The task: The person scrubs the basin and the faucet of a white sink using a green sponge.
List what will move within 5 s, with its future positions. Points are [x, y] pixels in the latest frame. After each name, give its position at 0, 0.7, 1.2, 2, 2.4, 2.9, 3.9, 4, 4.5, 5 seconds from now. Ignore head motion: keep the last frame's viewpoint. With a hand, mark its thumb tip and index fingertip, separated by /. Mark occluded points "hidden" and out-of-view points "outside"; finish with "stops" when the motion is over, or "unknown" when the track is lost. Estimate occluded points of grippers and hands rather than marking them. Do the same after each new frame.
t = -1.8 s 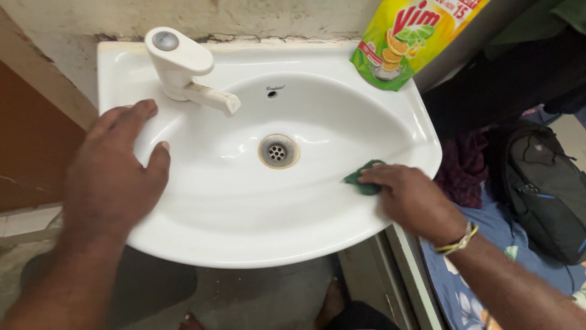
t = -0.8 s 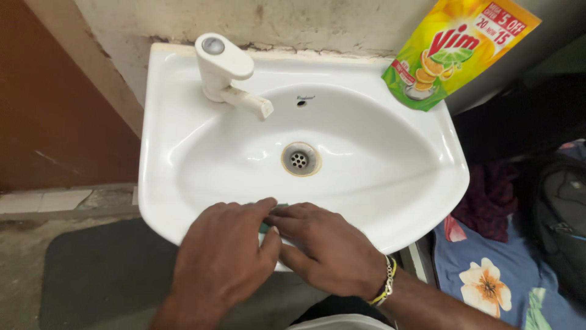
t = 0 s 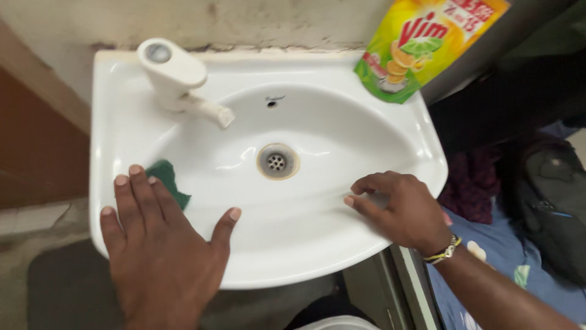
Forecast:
green scouring sponge: [165, 186] [149, 101] [143, 96] [139, 91] [141, 84] [135, 87] [140, 101] [134, 90] [172, 220] [336, 242]
left hand: [232, 216]/[147, 184] [200, 150]/[127, 80] [206, 159]/[134, 98] [172, 149]/[137, 93] [188, 171]/[141, 90] [203, 172]/[138, 93] [200, 164]/[135, 103] [194, 153]/[132, 87] [228, 260]/[170, 223] [347, 241]/[345, 236]
right hand: [350, 201]/[358, 192] [360, 193]/[362, 182] [355, 190]/[358, 183] [375, 182]/[429, 131] [376, 150]/[426, 120] [376, 141]/[417, 87] [375, 140]/[416, 91] [374, 140]/[416, 90] [374, 140]/[414, 94] [377, 142]/[417, 98]

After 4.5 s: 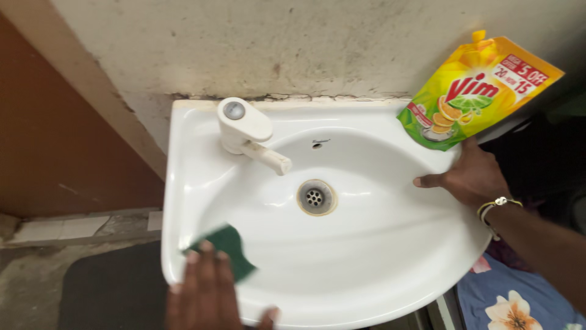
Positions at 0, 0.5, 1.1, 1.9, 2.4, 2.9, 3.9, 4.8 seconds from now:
green scouring sponge: [221, 254] [378, 290] [290, 271] [276, 269] [296, 271] [318, 253] [291, 170] [335, 142]
left hand: [270, 299]/[219, 257] [390, 290]/[388, 285] [298, 283]/[296, 269] [332, 314]/[280, 263] [337, 314]/[318, 274] [397, 310]/[336, 258] [314, 226]/[299, 179] [347, 197]/[342, 145]

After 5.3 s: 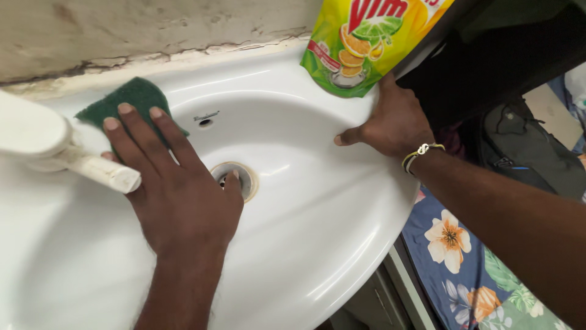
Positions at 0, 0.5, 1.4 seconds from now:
green scouring sponge: [134, 111] [185, 89] [115, 149]
left hand: [231, 173]/[152, 115] [236, 147]/[193, 86] [206, 217]/[124, 160]

